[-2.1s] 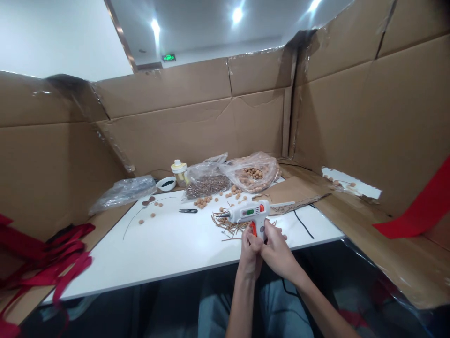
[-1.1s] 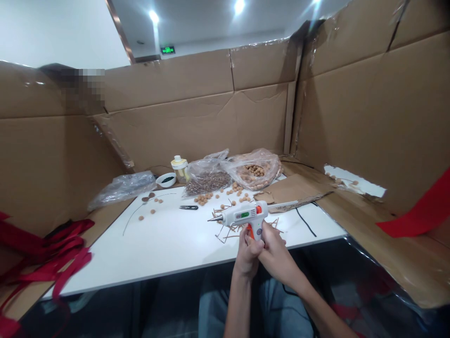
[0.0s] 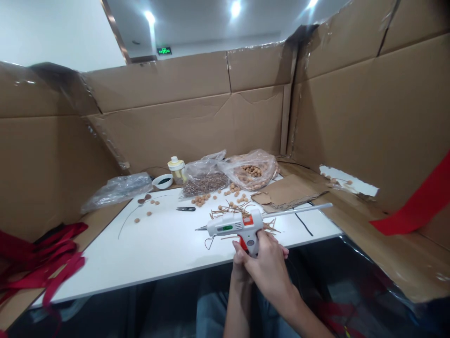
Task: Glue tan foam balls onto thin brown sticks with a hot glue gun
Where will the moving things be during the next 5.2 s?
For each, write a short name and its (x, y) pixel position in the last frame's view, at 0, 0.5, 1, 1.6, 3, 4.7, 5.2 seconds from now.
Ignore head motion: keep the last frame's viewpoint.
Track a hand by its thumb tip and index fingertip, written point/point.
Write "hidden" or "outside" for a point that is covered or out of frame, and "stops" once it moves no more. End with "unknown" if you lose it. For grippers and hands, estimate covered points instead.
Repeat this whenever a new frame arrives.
white hot glue gun: (239, 225) (247, 219) (244, 221) (244, 221) (296, 222) (302, 203) (303, 191)
left hand: (241, 247)/(257, 223) (256, 260)/(261, 232) (243, 247)/(253, 231) (242, 241)/(246, 227) (259, 260)/(265, 230) unknown
right hand: (238, 242)/(244, 235) (241, 236)/(242, 233) (248, 235)/(239, 229) (247, 237)/(238, 233) (278, 230)/(266, 240) (298, 206)/(294, 218) (296, 196)/(302, 203)

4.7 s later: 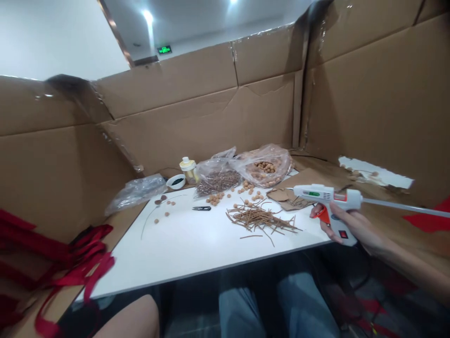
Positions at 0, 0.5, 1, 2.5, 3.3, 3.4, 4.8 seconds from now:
white hot glue gun: (329, 198) (326, 185) (318, 172) (334, 167) (370, 188) (401, 184) hidden
right hand: (326, 202)/(319, 214) (319, 191)/(325, 197) (310, 175)/(315, 184) (323, 169)/(327, 185) (354, 190)/(346, 197) (363, 188)/(347, 196) unknown

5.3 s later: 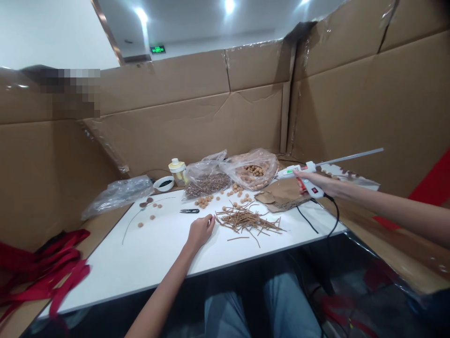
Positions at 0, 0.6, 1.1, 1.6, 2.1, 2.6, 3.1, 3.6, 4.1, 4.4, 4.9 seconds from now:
white hot glue gun: (299, 173) (302, 179) (321, 189) (318, 202) (306, 191) (297, 185) (294, 176) (292, 172) (290, 166) (294, 163) (312, 163)
left hand: (213, 218)/(212, 226) (212, 219)/(212, 225) (212, 219)/(211, 226) (212, 219)/(212, 226) (252, 221)/(252, 233) (323, 212)/(322, 219) (294, 259)/(297, 264) (274, 271)/(279, 278) (260, 265)/(266, 274) (259, 265)/(265, 275) (264, 269)/(269, 279)
right hand: (291, 172)/(298, 185) (300, 171)/(300, 191) (328, 178)/(323, 201) (325, 189)/(328, 219) (302, 183)/(295, 198) (292, 190)/(295, 198) (290, 184)/(304, 189) (289, 178)/(301, 183) (288, 174)/(298, 179) (289, 170)/(300, 174) (304, 165)/(309, 178)

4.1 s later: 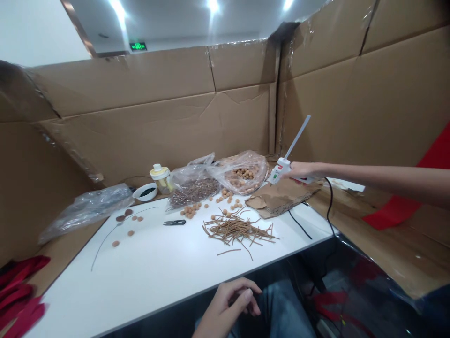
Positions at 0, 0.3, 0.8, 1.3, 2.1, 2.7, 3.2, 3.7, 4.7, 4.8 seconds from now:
white hot glue gun: (281, 170) (285, 167) (304, 166) (306, 164) (287, 178) (299, 178) (301, 175) (305, 171) (318, 154) (319, 153)
left hand: (255, 289)/(262, 295) (254, 290)/(261, 296) (260, 293)/(266, 301) (256, 291)/(262, 296) (270, 220)/(265, 220) (270, 221)/(265, 220) (272, 222)/(265, 220) stops
right hand: (280, 178)/(290, 183) (280, 174)/(291, 178) (297, 170)/(302, 183) (298, 168)/(305, 181) (286, 187)/(292, 188) (297, 185)/(305, 188) (298, 182)/(303, 184) unknown

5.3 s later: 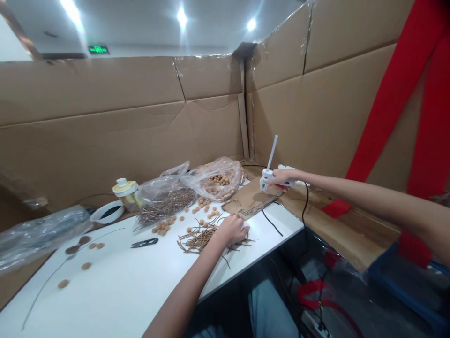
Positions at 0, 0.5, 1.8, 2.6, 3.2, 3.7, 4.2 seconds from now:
white hot glue gun: (268, 179) (275, 181) (310, 229) (269, 246) (265, 262) (280, 265) (289, 265)
tan foam ball: hidden hidden hidden (176, 224) (179, 237) (181, 239) (182, 229)
left hand: (248, 228)/(242, 226) (249, 228)/(243, 226) (190, 223)/(190, 222) (173, 223)/(178, 220) (172, 239)/(179, 235) (175, 243)/(178, 235) (179, 230)/(179, 223)
right hand: (267, 187)/(272, 188) (276, 187)/(281, 189) (292, 239)/(286, 236) (247, 258)/(258, 282) (235, 270)/(245, 289) (244, 275)/(261, 301) (255, 275)/(247, 269)

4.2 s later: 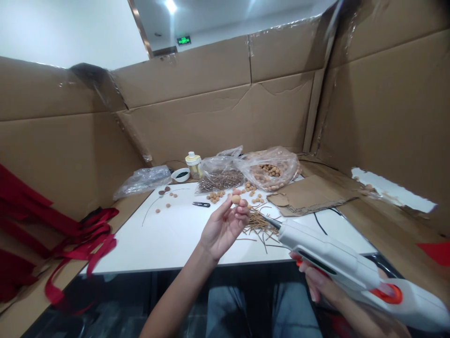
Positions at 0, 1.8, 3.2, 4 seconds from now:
white hot glue gun: (348, 274) hidden (320, 268) (304, 264)
tan foam ball: (236, 199) (242, 209) (245, 214) (246, 218)
left hand: (233, 199)/(236, 193) (248, 216)/(245, 206) (248, 218)/(246, 211) (249, 226)/(244, 228)

